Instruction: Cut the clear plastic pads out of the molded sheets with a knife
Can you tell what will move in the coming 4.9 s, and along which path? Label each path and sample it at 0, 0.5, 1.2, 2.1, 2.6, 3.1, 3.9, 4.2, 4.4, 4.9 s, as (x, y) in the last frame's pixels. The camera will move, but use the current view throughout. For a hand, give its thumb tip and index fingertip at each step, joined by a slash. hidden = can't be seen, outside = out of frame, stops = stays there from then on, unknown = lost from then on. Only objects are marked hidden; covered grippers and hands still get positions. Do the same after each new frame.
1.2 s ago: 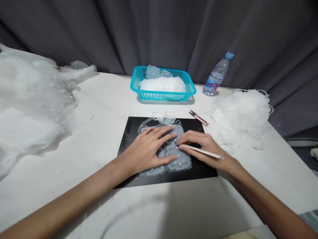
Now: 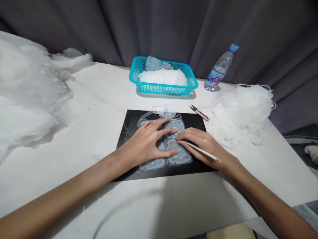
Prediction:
white craft knife: (200, 150) (205, 144) (197, 150) (209, 139) (204, 142) (199, 143) (193, 144) (198, 140) (201, 141) (202, 145)
clear molded sheet of pads: (165, 145) (167, 144) (166, 144) (167, 143) (166, 143) (167, 145) (170, 150) stops
left hand: (177, 153)/(177, 130) (178, 153)/(177, 128) (179, 152)/(177, 126) (171, 114)/(174, 131) (174, 128)/(179, 128) (175, 129)/(176, 132) (183, 136)/(180, 136) (182, 137)/(180, 135) (179, 135)/(179, 131) (181, 137)/(180, 133)
right hand: (183, 144)/(178, 144) (187, 142)/(182, 143) (180, 141)/(174, 138) (187, 131)/(178, 126) (195, 124)/(186, 122) (185, 135)/(181, 138) (184, 136)/(183, 139) (186, 136)/(184, 137) (187, 138)/(183, 136) (187, 138)/(183, 138)

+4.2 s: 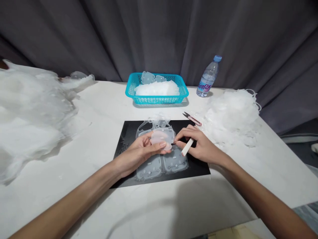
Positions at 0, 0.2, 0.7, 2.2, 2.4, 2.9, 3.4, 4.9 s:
white craft knife: (187, 147) (189, 147) (189, 151) (174, 160) (172, 162) (176, 162) (174, 163) (188, 154)
clear molded sheet of pads: (162, 157) (162, 157) (162, 157) (162, 152) (161, 152) (163, 152) (163, 151) (160, 150)
left hand: (170, 145)/(170, 142) (168, 143)/(169, 140) (170, 145)/(170, 141) (155, 161)/(155, 144) (155, 161)/(154, 145) (156, 162)/(155, 144) (155, 161)/(156, 144) (149, 141)/(155, 147)
right hand: (177, 143)/(175, 145) (176, 146)/(173, 144) (175, 146)/(172, 146) (155, 157)/(154, 158) (155, 158)/(152, 161) (158, 157)/(156, 159) (157, 158)/(154, 158) (165, 150)/(160, 142)

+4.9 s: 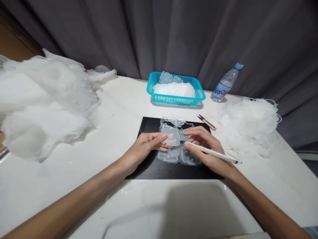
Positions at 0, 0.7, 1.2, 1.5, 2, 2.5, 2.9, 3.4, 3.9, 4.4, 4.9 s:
white craft knife: (211, 152) (196, 172) (197, 154) (201, 155) (206, 145) (196, 152) (196, 150) (180, 146) (174, 128) (185, 135) (186, 134)
clear molded sheet of pads: (181, 145) (180, 146) (184, 147) (188, 149) (191, 146) (189, 146) (189, 147) (191, 154) (189, 149) stops
clear plastic pad: (170, 135) (172, 136) (171, 136) (171, 139) (168, 136) (169, 140) (168, 143) (167, 150) (171, 144) (169, 148) (170, 145)
left hand: (172, 135)/(175, 142) (173, 135)/(180, 138) (172, 135)/(175, 136) (179, 140)/(179, 139) (175, 140)/(178, 135) (179, 139)/(177, 140) (181, 144)/(178, 143) (177, 147)/(176, 152) (177, 149)/(177, 158) (172, 143)/(171, 146) (175, 150)/(175, 154)
right hand: (187, 146)/(182, 137) (184, 148)/(179, 140) (181, 144)/(179, 138) (183, 143)/(182, 144) (186, 140)/(182, 137) (182, 143)/(181, 141) (186, 139)/(186, 141) (168, 139)/(168, 139) (177, 127)/(177, 128) (174, 136)/(174, 139) (176, 136)/(178, 139)

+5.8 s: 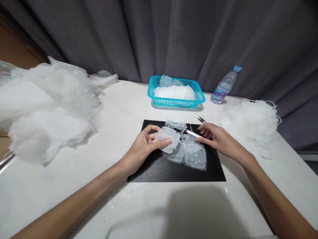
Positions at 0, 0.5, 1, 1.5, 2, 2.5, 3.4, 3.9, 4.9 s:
pink thread snips: (203, 121) (203, 121) (203, 121) (203, 121) (203, 121) (203, 121) (203, 121) (209, 118) (189, 146)
clear plastic pad: (167, 139) (167, 145) (173, 146) (175, 146) (175, 149) (176, 152) (177, 154) (179, 160) (173, 159)
left hand: (172, 139)/(163, 132) (175, 143)/(169, 141) (178, 149)/(178, 148) (178, 149)/(178, 148) (176, 147)/(178, 146) (180, 145)/(176, 143) (179, 145)/(174, 144) (181, 149)/(177, 147) (176, 147)/(172, 146)
right hand: (196, 136)/(198, 130) (179, 147)/(178, 146) (185, 146)/(183, 145) (187, 147)/(182, 148) (186, 148)/(175, 145) (185, 146)/(177, 145) (196, 130)/(196, 129) (210, 120)/(207, 122) (189, 147)/(176, 146)

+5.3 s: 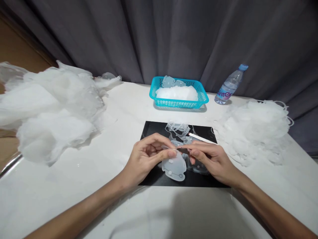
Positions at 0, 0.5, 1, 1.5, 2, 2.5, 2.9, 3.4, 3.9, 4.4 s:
pink thread snips: (189, 151) (188, 151) (187, 152) (187, 152) (190, 150) (190, 149) (214, 122) (212, 129) stops
clear plastic pad: (174, 165) (174, 166) (174, 166) (175, 166) (174, 164) (174, 163) (172, 154) (170, 149) (172, 152) (169, 154)
left hand: (177, 151)/(172, 150) (178, 152)/(172, 151) (177, 154)/(173, 152) (178, 154)/(174, 152) (176, 151)/(173, 150) (177, 151)/(173, 150) (176, 144)/(172, 143) (176, 151)/(176, 146) (179, 155)/(179, 151) (175, 153)/(173, 151)
right hand: (190, 151)/(176, 151) (190, 152)/(176, 149) (190, 152)/(176, 149) (190, 152)/(177, 154) (191, 148)/(186, 161) (192, 147)/(182, 152) (206, 125)/(205, 124) (190, 144)/(187, 133) (186, 153)/(181, 151) (180, 156)/(180, 156)

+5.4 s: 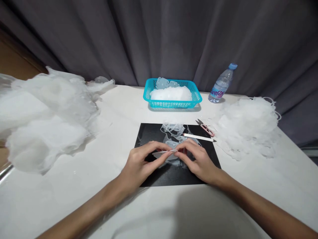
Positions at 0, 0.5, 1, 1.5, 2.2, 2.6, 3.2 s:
clear plastic pad: (164, 154) (169, 150) (169, 152) (170, 155) (174, 161) (176, 158) (170, 162)
left hand: (168, 154)/(170, 151) (165, 148)/(163, 147) (166, 151)/(161, 147) (169, 159)/(170, 155) (162, 174)/(176, 170) (171, 164)/(180, 156) (173, 164)/(177, 161)
right hand: (177, 154)/(175, 154) (179, 149)/(179, 149) (180, 146)/(179, 147) (178, 154)/(175, 155) (186, 163)/(178, 164) (185, 161)/(179, 161) (183, 157)/(180, 158)

